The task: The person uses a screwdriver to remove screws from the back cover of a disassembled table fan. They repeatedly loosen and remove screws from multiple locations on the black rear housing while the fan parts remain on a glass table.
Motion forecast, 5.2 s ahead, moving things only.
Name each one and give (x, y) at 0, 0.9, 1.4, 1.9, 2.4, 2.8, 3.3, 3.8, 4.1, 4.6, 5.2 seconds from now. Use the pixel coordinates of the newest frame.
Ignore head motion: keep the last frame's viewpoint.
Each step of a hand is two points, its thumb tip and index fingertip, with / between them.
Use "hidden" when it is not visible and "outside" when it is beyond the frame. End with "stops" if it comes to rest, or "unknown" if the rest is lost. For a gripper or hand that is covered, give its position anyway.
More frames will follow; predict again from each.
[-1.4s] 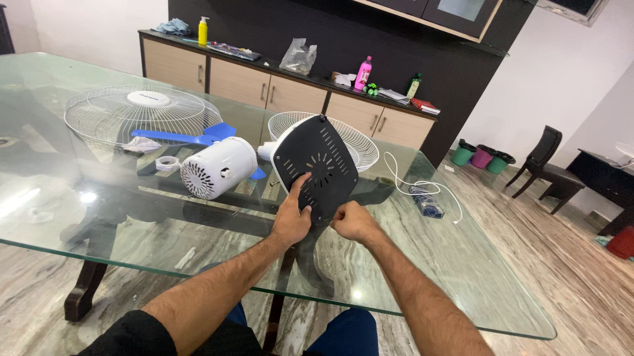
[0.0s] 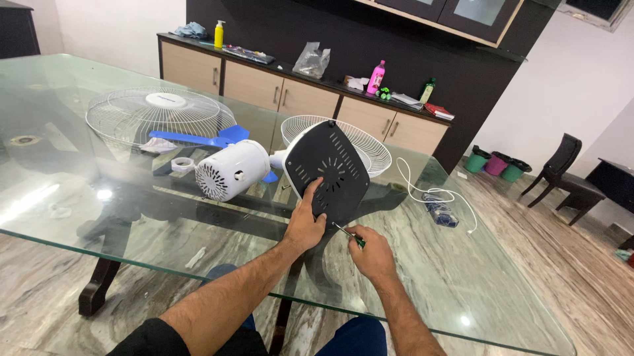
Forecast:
white table fan body with black base plate: (320, 171) (320, 171) (320, 170) (320, 169) (321, 170) (320, 170) (321, 170) (320, 170) (320, 170) (321, 172) (335, 167)
green-handled screwdriver: (352, 235) (340, 224) (343, 224) (345, 227) (347, 234) (346, 233) (339, 223) (341, 225) (339, 223) (362, 224) (369, 225)
left hand: (323, 218)/(320, 178) (322, 218)/(320, 178) (322, 218)/(319, 179) (324, 216)/(319, 176) (323, 217)/(320, 178) (323, 219)/(320, 179) (323, 218)/(320, 178) (323, 218)/(321, 178) (322, 218)/(320, 179) (326, 218)/(324, 179) (311, 185)/(294, 171)
right hand: (351, 240)/(347, 229) (354, 233)/(347, 227) (345, 226)/(346, 223) (345, 230)/(347, 229) (347, 240)/(345, 233) (347, 239)/(344, 232) (347, 228)/(345, 227) (346, 228)/(345, 226) (346, 227)/(344, 228) (360, 223)/(360, 222) (366, 230)/(366, 230)

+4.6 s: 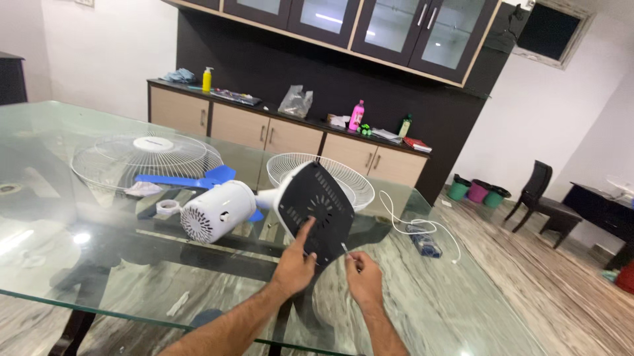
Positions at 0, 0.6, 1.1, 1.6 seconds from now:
white table fan body with black base plate: (308, 208) (321, 202) (328, 212) (329, 213)
left hand: (314, 253)/(311, 215) (298, 221)/(282, 207) (339, 194)/(309, 164) (324, 201)/(312, 185)

